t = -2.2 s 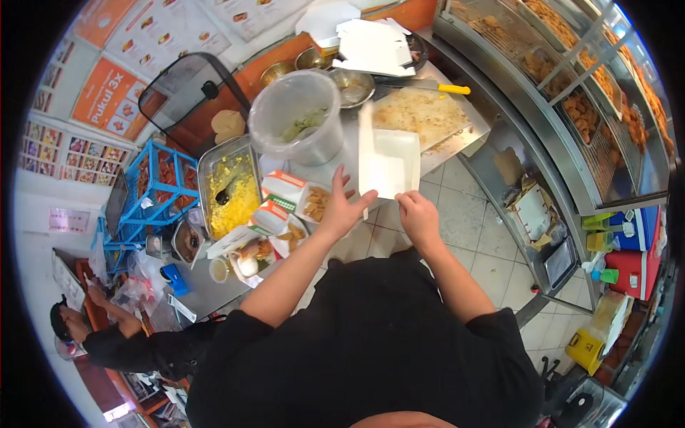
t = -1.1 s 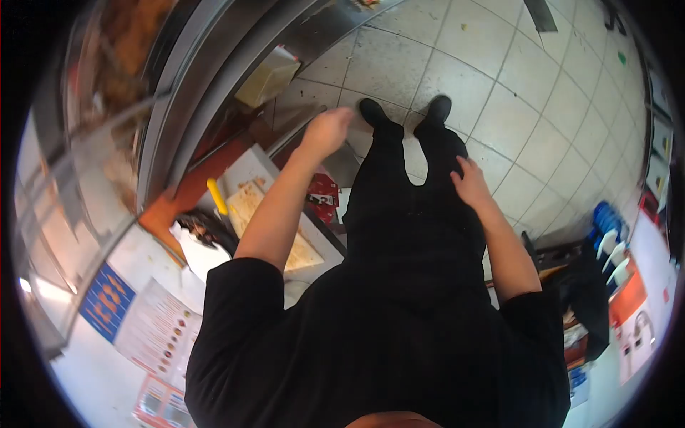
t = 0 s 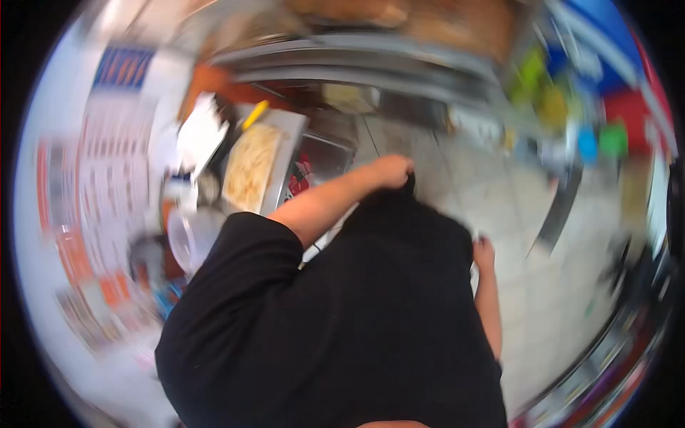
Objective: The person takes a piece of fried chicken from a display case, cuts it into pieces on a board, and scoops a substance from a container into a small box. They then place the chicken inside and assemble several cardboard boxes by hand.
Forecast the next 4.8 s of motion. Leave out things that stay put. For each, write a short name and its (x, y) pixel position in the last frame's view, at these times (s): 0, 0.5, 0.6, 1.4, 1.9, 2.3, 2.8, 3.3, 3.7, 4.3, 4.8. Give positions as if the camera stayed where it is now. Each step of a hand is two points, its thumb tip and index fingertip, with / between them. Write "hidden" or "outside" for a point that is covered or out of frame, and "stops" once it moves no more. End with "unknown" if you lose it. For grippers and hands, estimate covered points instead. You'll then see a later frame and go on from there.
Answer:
stack of flat white cardboard box blanks: (200, 132) (200, 132) (200, 132) (209, 133) (170, 130) (161, 117) (206, 130) stops
small brown paper box: hidden hidden hidden hidden hidden hidden hidden hidden hidden (177, 273) (186, 244)
left hand: (404, 172)/(407, 169) (268, 196)/(274, 193) (235, 185)/(241, 183) (210, 154)/(219, 150) (151, 152)/(153, 145) (157, 152)/(163, 145) (207, 157)/(212, 156) (389, 292)/(401, 289) (390, 345)/(394, 343) (396, 348)/(397, 348) (328, 349)/(333, 347)
right hand: (475, 235)/(479, 233) (484, 184)/(487, 175) (448, 171)/(450, 167) (376, 151)/(383, 153) (381, 157)/(386, 161) (400, 170)/(404, 171) (397, 140)/(401, 141) (374, 121)/(373, 118) (341, 251)/(345, 245) (182, 284)/(171, 279) (185, 258)/(174, 245)

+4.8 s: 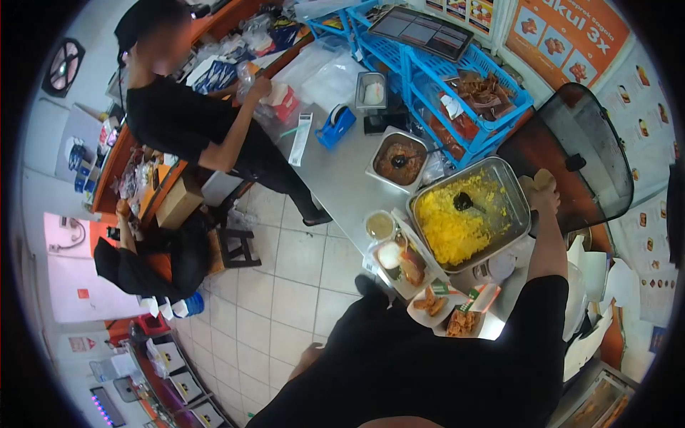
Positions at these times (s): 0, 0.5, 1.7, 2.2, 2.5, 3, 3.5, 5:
small brown paper box: (538, 184) (518, 217) (507, 361) (499, 348) stops
clear plastic bag: (558, 327) (558, 327) (558, 327) (556, 319) (554, 315) (612, 343) hidden hidden
left hand: (323, 350)/(322, 346) (358, 247)/(364, 217) (486, 403)/(507, 408) (565, 322)/(564, 311) (567, 317)/(567, 310) (610, 355)/(611, 349) unknown
right hand: (530, 186)/(553, 175) (524, 216)/(556, 199) outside outside unknown

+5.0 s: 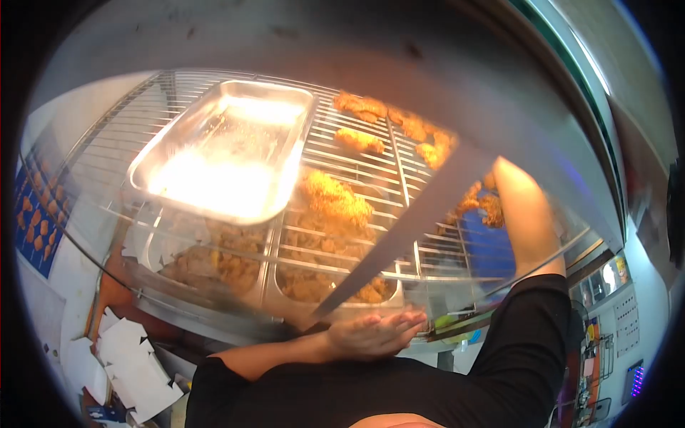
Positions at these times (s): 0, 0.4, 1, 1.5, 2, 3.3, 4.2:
clear plastic bag: hidden (493, 186) outside outside outside hidden hidden
sliding glass door of the display case: (289, 203) (407, 256) (479, 331) (368, 403) (368, 403) hidden hidden
piece of fried chicken: hidden (466, 153) (425, 388) outside outside stops
knife with yellow handle: (186, 386) (186, 386) (186, 386) (186, 386) (186, 386) (212, 422) (209, 417)
left hand: (405, 334)/(418, 315) (402, 338)/(414, 314) (426, 375)/(440, 362) outside outside outside outside
right hand: (449, 91)/(444, 91) (490, 160)/(489, 155) (447, 398)/(444, 388) outside (206, 415)/(199, 413) (214, 414)/(212, 403) (209, 411)/(210, 397)

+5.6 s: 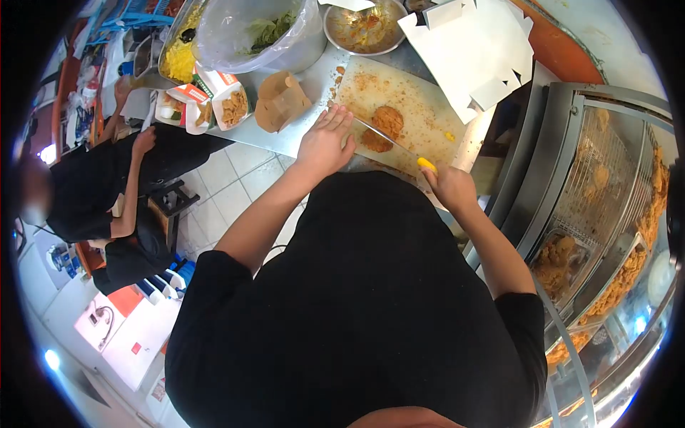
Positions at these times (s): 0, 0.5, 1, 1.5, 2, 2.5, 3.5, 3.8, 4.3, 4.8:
knife with yellow handle: (404, 150) (402, 154) (397, 161) (381, 176) (369, 157) (374, 151) (434, 140) stops
left hand: (350, 135)/(349, 111) (346, 144)/(347, 117) (347, 148)/(350, 122) (378, 121)/(402, 113) (380, 101)/(402, 103) (376, 99)/(398, 94) (394, 67)/(396, 70) (341, 116)/(349, 106) (251, 139)/(251, 135) (249, 151)/(251, 148)
right hand: (422, 167)/(439, 172) (420, 173)/(437, 178) (414, 180)/(431, 185) (369, 199)/(367, 210) (352, 174)/(348, 188) (356, 174)/(355, 187) (453, 166)/(465, 153) (446, 138)/(455, 124) (370, 129)/(375, 104) (361, 145)/(358, 120)

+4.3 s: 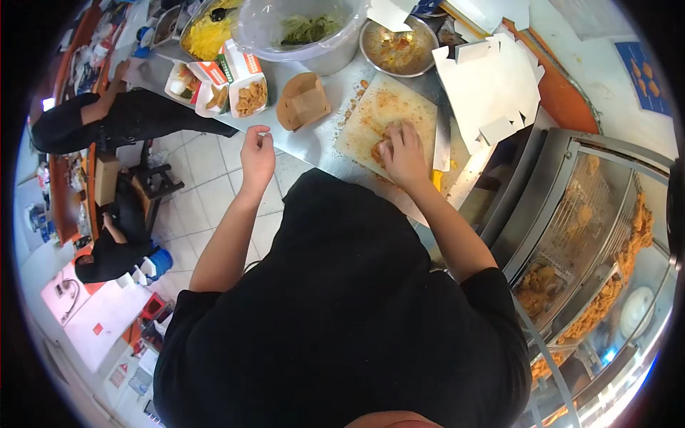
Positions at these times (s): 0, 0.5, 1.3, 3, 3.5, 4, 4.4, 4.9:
piece of fried chicken: (390, 148) (383, 151) (406, 145) (292, 105) stops
left hand: (268, 132)/(268, 128) (265, 143)/(266, 141) (268, 123)/(271, 123) (162, 71)/(212, 55) (218, 63)/(260, 50) (248, 130)/(293, 124) (303, 335)/(322, 343) (374, 362)/(386, 359)
right hand: (385, 144)/(394, 122) (373, 158)/(376, 134) (396, 144)/(398, 133) (208, 90)/(203, 47) (57, 171)/(74, 54) (142, 158)/(140, 101) (355, 288)/(363, 284) (401, 391)/(405, 394)

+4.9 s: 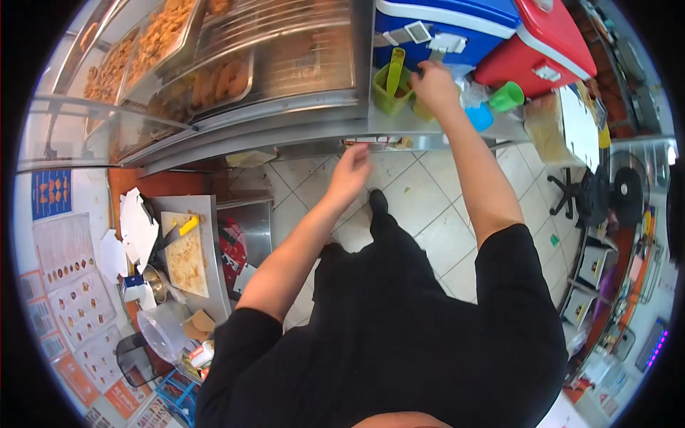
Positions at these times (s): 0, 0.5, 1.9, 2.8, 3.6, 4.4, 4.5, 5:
green plastic seasoning container: (392, 90) (394, 107) outside (222, 405) (233, 418) outside stops
green plastic tongs: (395, 73) (394, 91) outside (213, 404) (220, 411) outside stops
left hand: (368, 162)/(361, 144) (412, 122)/(375, 101) outside (236, 417)/(207, 399) outside/(221, 414) unknown
right hand: (419, 70)/(426, 58) (387, 82)/(395, 70) outside (205, 406)/(206, 411) (211, 411)/(212, 419) outside stops

